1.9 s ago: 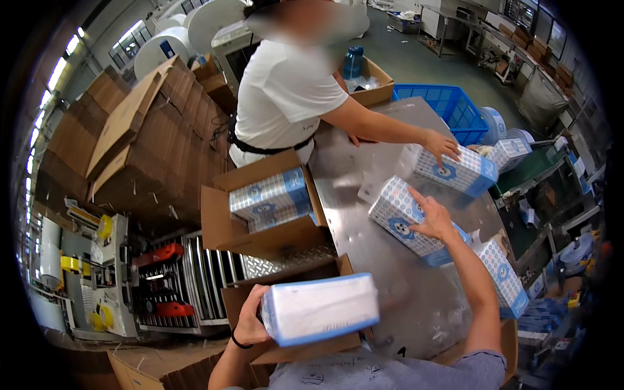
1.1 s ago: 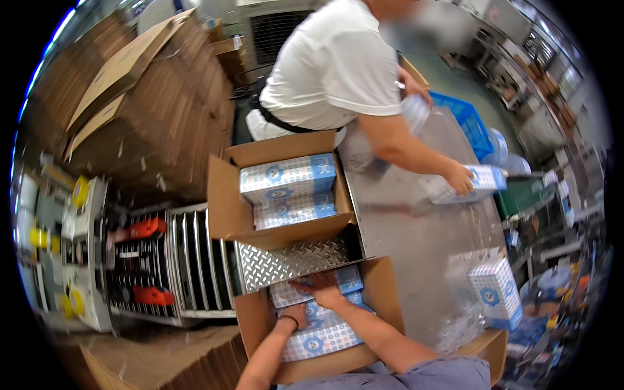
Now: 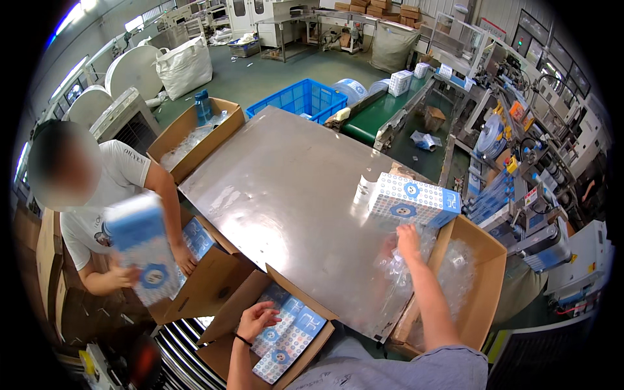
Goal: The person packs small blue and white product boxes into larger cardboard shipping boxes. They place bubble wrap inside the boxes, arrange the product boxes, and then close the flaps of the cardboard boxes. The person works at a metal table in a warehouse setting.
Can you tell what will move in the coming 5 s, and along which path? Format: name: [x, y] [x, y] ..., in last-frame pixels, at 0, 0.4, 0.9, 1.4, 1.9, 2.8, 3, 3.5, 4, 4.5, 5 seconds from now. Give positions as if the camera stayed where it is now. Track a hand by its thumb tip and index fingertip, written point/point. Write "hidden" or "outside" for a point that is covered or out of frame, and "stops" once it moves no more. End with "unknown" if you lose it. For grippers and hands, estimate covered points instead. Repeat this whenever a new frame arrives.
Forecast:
blue and white product pack: [400, 83] [400, 83] [400, 83] [400, 83] [400, 83] [400, 83] [400, 83] [254, 160] [246, 197] [215, 169] [216, 319]
blue and white product pack: hidden hidden [389, 92] [389, 92] [389, 92] [389, 92] [389, 92] [389, 92] [306, 124] [308, 169] [332, 230]
small clear plastic wrap piece: [398, 244] [348, 260] [282, 293] hidden hidden hidden hidden hidden hidden hidden hidden
left hand: [269, 312]/[271, 305] [302, 298]/[292, 276] [241, 330]/[234, 316] [267, 333]/[265, 325] [293, 343]/[288, 331] [256, 318]/[255, 297] [255, 315]/[254, 299] [227, 307]/[229, 307] [273, 246]/[264, 211] [225, 244]/[192, 207] [241, 351]/[211, 324]
right hand: [400, 236]/[398, 228] [350, 262]/[348, 265] [293, 292]/[288, 286] [362, 261]/[363, 259] [384, 230]/[385, 219] [378, 257]/[373, 250] [414, 238]/[410, 230] [285, 171]/[269, 147] [311, 155]/[291, 135] [320, 200]/[300, 170] [359, 232]/[337, 210]

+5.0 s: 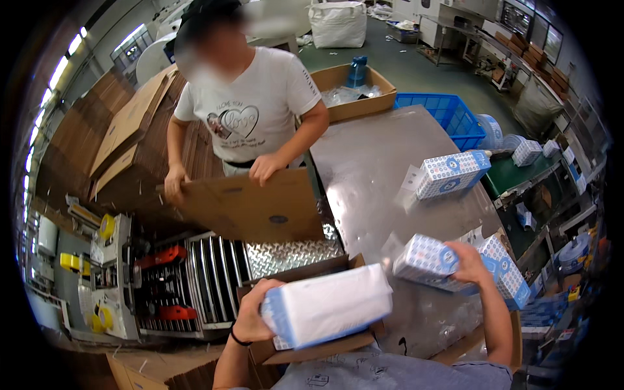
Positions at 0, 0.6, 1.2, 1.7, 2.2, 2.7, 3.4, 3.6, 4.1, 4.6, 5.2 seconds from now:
blue and white product pack: [327, 304] [319, 312] [303, 311] [303, 311] [303, 311] hidden hidden hidden hidden hidden hidden
blue and white product pack: [439, 263] [284, 296] [300, 282] [300, 282] hidden hidden hidden hidden hidden hidden hidden
cardboard shipping box: [307, 317] [307, 317] [302, 308] [296, 312] [291, 320] [286, 313] [185, 294] [158, 276] [147, 275] [129, 276] [130, 306]
left hand: [295, 322]/[285, 285] [306, 326]/[307, 301] [246, 314]/[240, 297] [291, 308]/[272, 292] [298, 352]/[302, 338] [271, 308]/[264, 295] [187, 272]/[185, 261] [182, 269]/[175, 258] [185, 270]/[179, 257] [170, 270]/[164, 257] [219, 292]/[221, 287]
right hand: [449, 274]/[446, 245] [324, 294]/[294, 277] [435, 268]/[437, 252] [325, 307]/[315, 294] [326, 309]/[314, 298] [347, 281]/[350, 272] [249, 289]/[261, 282] [220, 257]/[227, 251] [208, 251]/[214, 247] [190, 259]/[196, 252] [304, 306]/[307, 299]

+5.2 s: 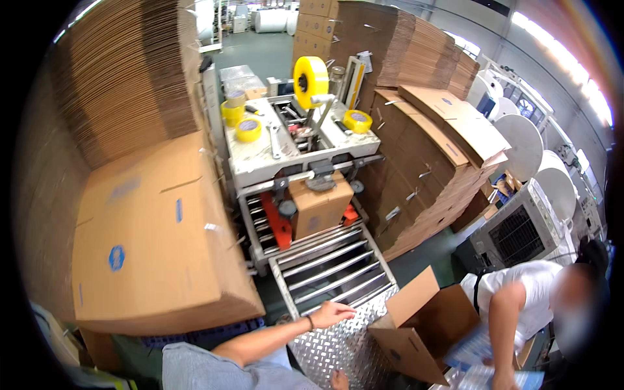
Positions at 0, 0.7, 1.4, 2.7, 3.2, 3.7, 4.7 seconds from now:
cardboard shipping box: [144, 229] [144, 229] [310, 326] [370, 382] outside outside [367, 389]
left hand: [353, 312]/[355, 309] [199, 273]/[209, 249] outside [389, 327]/[367, 276] outside/[393, 371] outside [339, 326]/[336, 324]
right hand: [334, 369]/[338, 367] [330, 386]/[334, 383] outside/[432, 383] outside outside outside [346, 388]/[367, 379]

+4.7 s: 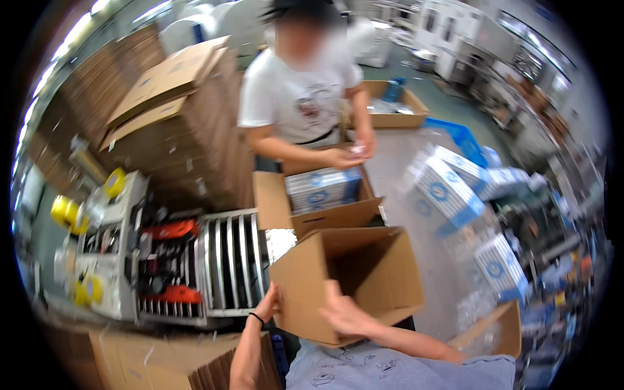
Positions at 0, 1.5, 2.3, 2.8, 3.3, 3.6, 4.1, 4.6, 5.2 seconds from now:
blue and white product pack: [447, 193] [459, 232] [396, 282] [363, 302] hidden hidden hidden hidden hidden
blue and white product pack: hidden [464, 203] [409, 221] [354, 279] [397, 274] hidden hidden hidden hidden
blue and white product pack: hidden [474, 193] [474, 193] [474, 193] [462, 210] [461, 218] [419, 254] [356, 315] [356, 315]
blue and white product pack: hidden [509, 173] [509, 173] [509, 173] [509, 173] [490, 187] [463, 208] [434, 219] [338, 277]
left hand: [271, 285]/[275, 284] [430, 244]/[454, 229] [349, 308]/[346, 292] [347, 313]/[346, 300] [436, 244]/[437, 204] [445, 234]/[457, 206] [387, 278]/[379, 245] [365, 286]/[362, 275] [341, 305]/[341, 294]
right hand: [324, 308]/[324, 285] [456, 212]/[454, 200] [417, 259]/[407, 230] [358, 286]/[346, 283] [441, 223]/[437, 209] [484, 187]/[482, 176] [448, 236]/[442, 204] [434, 232]/[440, 197] [341, 289]/[326, 276]

